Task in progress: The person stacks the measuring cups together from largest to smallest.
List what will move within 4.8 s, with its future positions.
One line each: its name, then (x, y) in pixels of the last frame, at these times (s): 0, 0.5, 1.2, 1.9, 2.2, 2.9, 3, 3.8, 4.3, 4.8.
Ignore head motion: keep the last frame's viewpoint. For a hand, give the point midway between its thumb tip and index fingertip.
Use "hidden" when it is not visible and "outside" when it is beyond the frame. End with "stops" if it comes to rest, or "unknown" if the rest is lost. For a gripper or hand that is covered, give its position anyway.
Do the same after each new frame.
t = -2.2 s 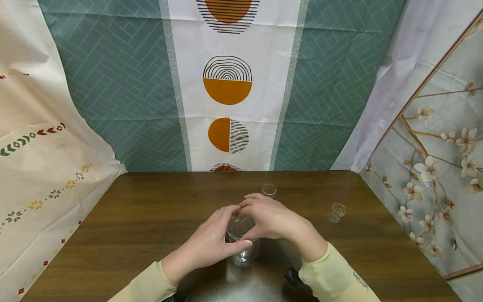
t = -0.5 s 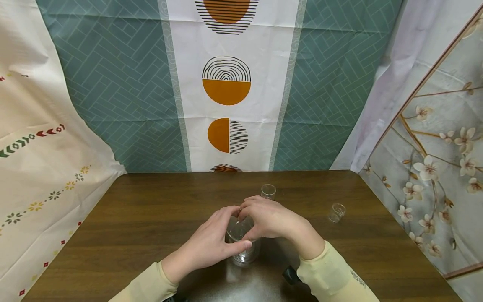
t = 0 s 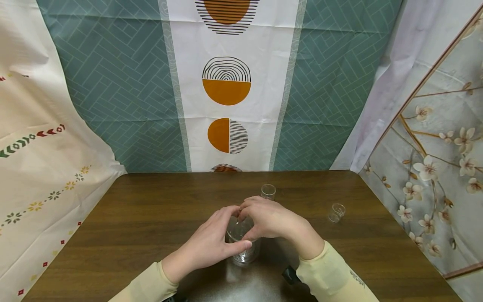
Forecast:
right hand: (241, 233) (240, 233) (240, 232) (241, 231) (240, 231) (240, 226) (240, 226) (242, 215) (241, 199) (245, 190)

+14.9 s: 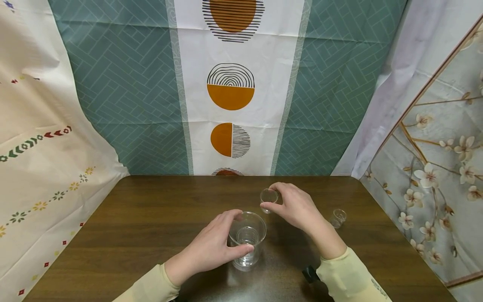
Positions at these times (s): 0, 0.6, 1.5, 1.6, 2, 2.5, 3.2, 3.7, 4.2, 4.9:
small clear measuring cup: (269, 200) (268, 201) (267, 203) (267, 203) (267, 205) (267, 207) (268, 206) (269, 205) (266, 207) (261, 211)
right hand: (264, 199) (264, 200) (263, 202) (263, 202) (262, 204) (262, 205) (263, 204) (263, 203) (261, 205) (255, 209)

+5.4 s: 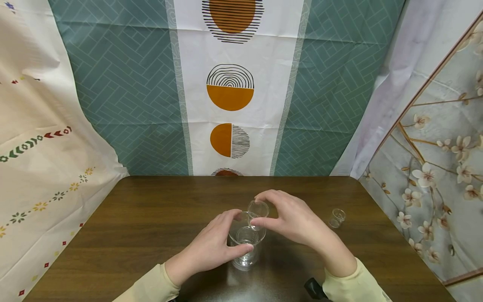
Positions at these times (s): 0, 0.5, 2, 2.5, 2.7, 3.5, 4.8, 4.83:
small clear measuring cup: (257, 213) (254, 218) (251, 225) (251, 227) (251, 227) (250, 229) stops
right hand: (251, 212) (248, 217) (244, 224) (245, 225) (245, 226) (244, 226) (243, 231) (243, 231)

